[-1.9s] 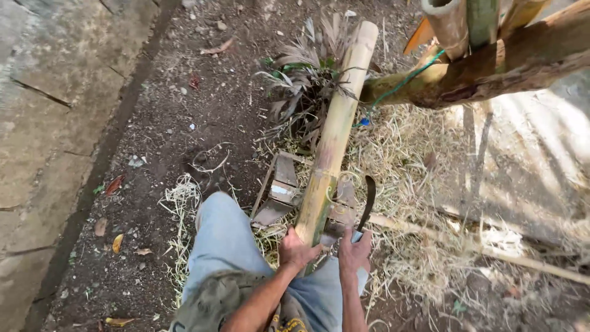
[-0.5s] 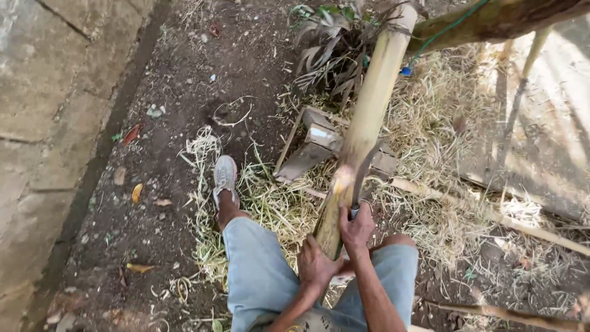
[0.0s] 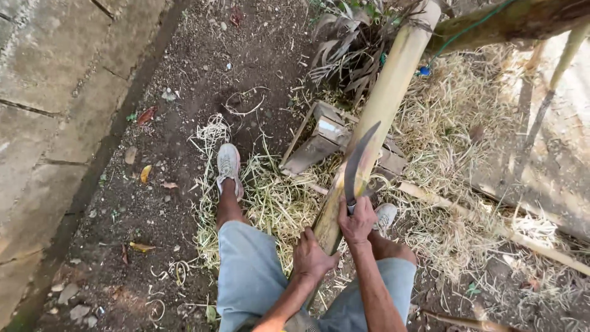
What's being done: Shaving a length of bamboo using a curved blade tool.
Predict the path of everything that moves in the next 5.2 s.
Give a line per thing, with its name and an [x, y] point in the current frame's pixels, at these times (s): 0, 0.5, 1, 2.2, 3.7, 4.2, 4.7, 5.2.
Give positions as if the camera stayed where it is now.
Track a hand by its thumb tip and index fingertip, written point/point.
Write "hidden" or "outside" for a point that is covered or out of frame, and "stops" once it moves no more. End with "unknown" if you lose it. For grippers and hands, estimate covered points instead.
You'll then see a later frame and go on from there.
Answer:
thick bamboo pole: [363, 152] [360, 148] [363, 117] stops
curved blade knife: [351, 172] [351, 174] [356, 172] [360, 135] [359, 132] [357, 154] [365, 140] [348, 172]
left hand: [340, 256]/[311, 233] [336, 233]/[308, 211] [341, 167]/[335, 164] [344, 133]/[336, 132] [342, 129]/[338, 134] [340, 147]/[328, 150] [351, 131]/[344, 133] [334, 168]/[325, 168]
right hand: [344, 198]/[354, 206] [352, 201]/[360, 197] [370, 188]/[372, 190] [375, 146]/[385, 162] [373, 145]/[381, 155] [367, 174]/[374, 181] [379, 155]/[381, 165] [360, 187]/[369, 198]

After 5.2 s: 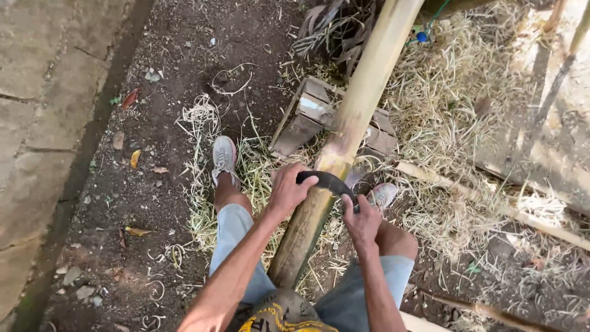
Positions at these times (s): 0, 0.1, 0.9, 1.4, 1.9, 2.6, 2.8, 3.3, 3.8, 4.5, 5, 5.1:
curved blade knife: [333, 183] [333, 187] [332, 194] [333, 198] [333, 192] [333, 190] [329, 206] [337, 181] [342, 168] [337, 170] [324, 204] [329, 198]
left hand: [316, 182]/[308, 181] [315, 183]/[305, 177] [298, 152]/[302, 158] [301, 164]/[299, 159] [299, 154]/[295, 146] [297, 154]/[303, 153] [289, 172]/[297, 176] [305, 147]/[309, 146] [322, 138]/[307, 123] [306, 142]/[296, 126] [285, 177]/[292, 179] [288, 171]/[294, 173]
right hand: [346, 198]/[354, 208] [348, 199]/[356, 205] [383, 196]/[389, 193] [382, 180]/[377, 182] [386, 176]/[381, 176] [384, 176]/[378, 177] [378, 188]/[373, 191] [385, 166]/[381, 164] [388, 155]/[385, 156] [387, 149]/[383, 153] [375, 179]/[372, 184] [377, 173]/[374, 177]

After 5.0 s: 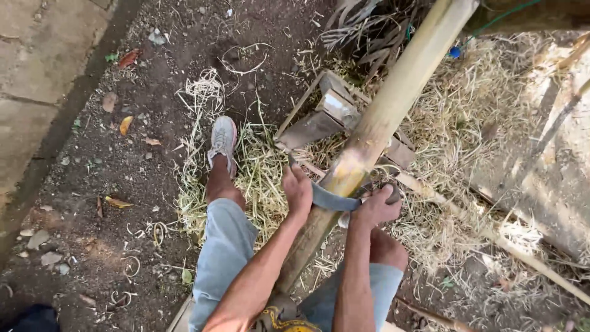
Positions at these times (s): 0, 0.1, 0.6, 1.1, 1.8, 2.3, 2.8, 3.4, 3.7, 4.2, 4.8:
curved blade knife: [334, 202] [340, 196] [349, 164] [333, 196] [337, 215] [360, 171] [341, 208] [346, 193] [352, 183] [343, 193] [353, 179]
left hand: [297, 168]/[304, 171] [301, 161]/[307, 165] [340, 179]/[332, 160] [336, 231]/[312, 192] [320, 170]/[314, 165] [343, 128]/[336, 125] [325, 160]/[323, 153] [332, 142]/[331, 145] [345, 133]/[345, 136] [331, 141]/[329, 146] [342, 128]/[342, 131]
right hand: [391, 184]/[387, 188] [395, 178]/[390, 181] [407, 143]/[401, 149] [390, 175]/[382, 176] [376, 209]/[371, 208] [401, 172]/[393, 171] [373, 197]/[368, 198] [382, 186]/[377, 185] [389, 180]/[384, 182] [382, 190]/[374, 191] [389, 177]/[386, 178]

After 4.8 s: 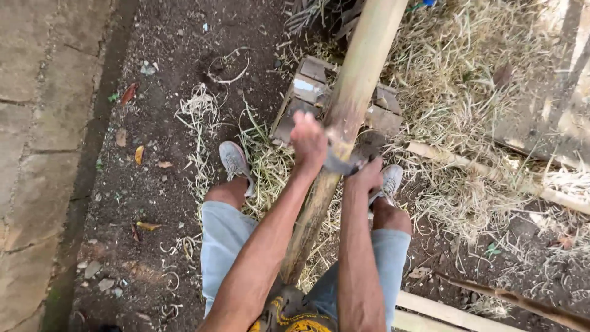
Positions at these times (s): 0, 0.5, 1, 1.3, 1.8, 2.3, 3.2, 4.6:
curved blade knife: [337, 166] [328, 178] [327, 192] [338, 159] [326, 184] [326, 181] [334, 169] [334, 162]
left hand: [310, 118]/[313, 122] [290, 133]/[294, 134] [289, 152]/[294, 154] [297, 118]/[299, 123] [286, 150]/[291, 149] [288, 148]/[289, 142] [299, 138]/[296, 127] [289, 134]/[297, 132]
right hand: [377, 155]/[374, 158] [380, 159]/[370, 163] [379, 169]/[371, 173] [388, 140]/[382, 145] [378, 161]/[371, 165] [380, 158]/[374, 164] [390, 149]/[384, 152] [388, 137]/[385, 139]

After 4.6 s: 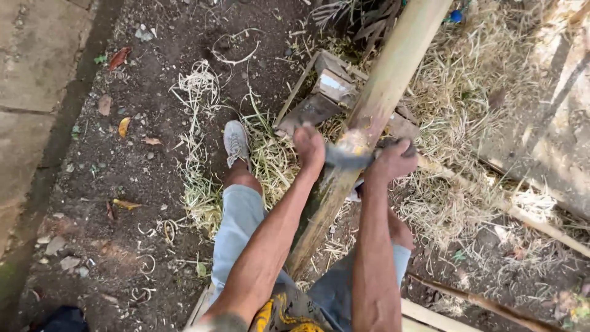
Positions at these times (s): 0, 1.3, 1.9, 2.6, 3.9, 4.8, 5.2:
curved blade knife: [346, 160] [358, 150] [362, 148] [376, 112] [355, 169] [349, 177] [353, 170]
left hand: [305, 125]/[312, 125] [323, 111]/[318, 104] [328, 114]/[329, 114] [338, 119]/[322, 104] [338, 158]/[333, 161] [334, 171]/[330, 161] [325, 162]/[324, 154]
right hand: [403, 142]/[399, 144] [412, 140]/[406, 144] [417, 139]/[411, 142] [453, 108]/[449, 110] [395, 182]/[394, 184] [365, 185]/[371, 184] [364, 180]/[373, 176]

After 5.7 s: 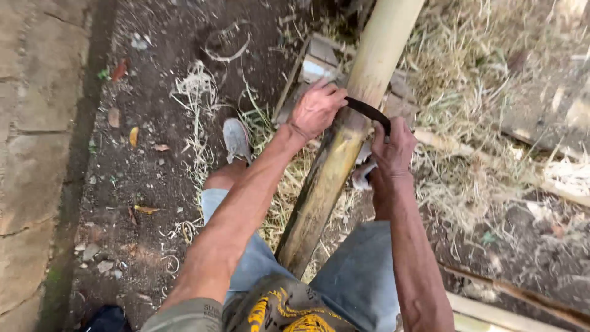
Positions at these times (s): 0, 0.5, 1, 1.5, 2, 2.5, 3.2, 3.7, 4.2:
curved blade knife: [368, 111] [354, 157] [349, 155] [358, 112] [364, 111] [332, 149] [342, 135] [348, 122] [351, 117]
left hand: [344, 99]/[342, 98] [332, 151]/[337, 145] [328, 150]/[326, 145] [332, 99]/[326, 103] [343, 105]/[335, 109] [311, 147]/[311, 141] [323, 133]/[321, 133] [327, 120]/[325, 124] [332, 114]/[330, 116]
right hand: [379, 122]/[387, 121] [365, 161]/[369, 162] [358, 162]/[365, 160] [372, 121]/[377, 130] [376, 121]/[386, 136] [341, 156]/[353, 163] [347, 140]/[364, 140] [350, 131]/[367, 134] [353, 129]/[368, 133]

